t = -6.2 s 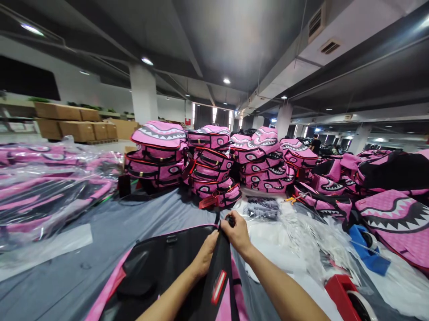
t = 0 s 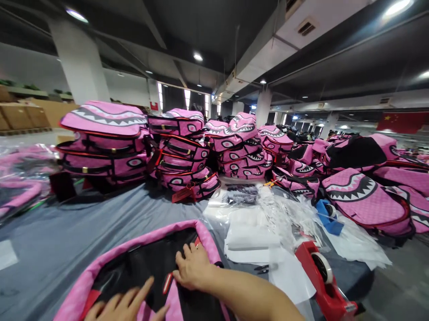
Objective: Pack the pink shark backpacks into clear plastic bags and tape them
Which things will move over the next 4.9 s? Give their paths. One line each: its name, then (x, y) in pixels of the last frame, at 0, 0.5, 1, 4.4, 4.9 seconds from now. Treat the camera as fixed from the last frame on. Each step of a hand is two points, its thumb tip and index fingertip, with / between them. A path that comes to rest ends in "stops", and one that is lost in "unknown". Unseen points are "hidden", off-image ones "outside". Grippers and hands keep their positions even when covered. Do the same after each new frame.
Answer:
pink shark backpack with black straps: (147, 294) (147, 294) (147, 294) outside (141, 311)
clear plastic bag: hidden (244, 230) (241, 227) outside outside
right hand: (169, 272)/(177, 254) (222, 218)/(225, 218) (214, 200)/(217, 201) (300, 246)/(294, 241) (247, 275)/(249, 274)

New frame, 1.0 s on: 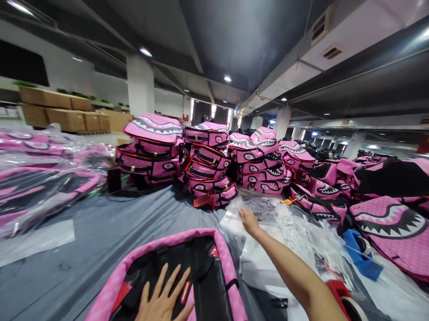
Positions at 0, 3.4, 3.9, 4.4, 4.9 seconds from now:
pink shark backpack with black straps: (174, 294) outside outside (168, 281) (168, 281)
clear plastic bag: (258, 245) outside outside (154, 317) (164, 308)
right hand: (235, 211)/(237, 214) (326, 283)/(319, 276) (267, 305)/(269, 305) outside outside

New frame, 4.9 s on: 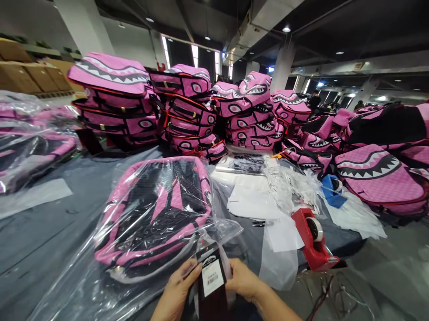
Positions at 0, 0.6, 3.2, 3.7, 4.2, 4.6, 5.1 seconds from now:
clear plastic bag: (151, 232) (151, 232) (151, 232) (161, 248) (169, 261) (167, 262) (165, 256)
left hand: (204, 264)/(204, 265) (204, 275)/(209, 278) unknown
right hand: (209, 292)/(209, 281) (235, 255)/(234, 270) unknown

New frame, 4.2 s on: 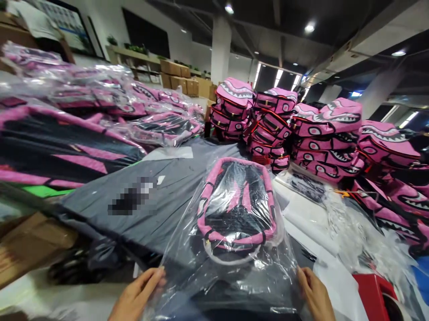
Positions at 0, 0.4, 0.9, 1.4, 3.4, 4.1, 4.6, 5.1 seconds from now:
clear plastic bag: (233, 236) (233, 236) (231, 231) (232, 217) (238, 212) (237, 211) (235, 211) (233, 210)
strip of clear tape: hidden hidden hidden hidden hidden outside (294, 262) (258, 224)
right hand: (296, 266)/(297, 280) (296, 263)/(302, 279) (303, 281)/(303, 280) (297, 247)/(294, 253) unknown

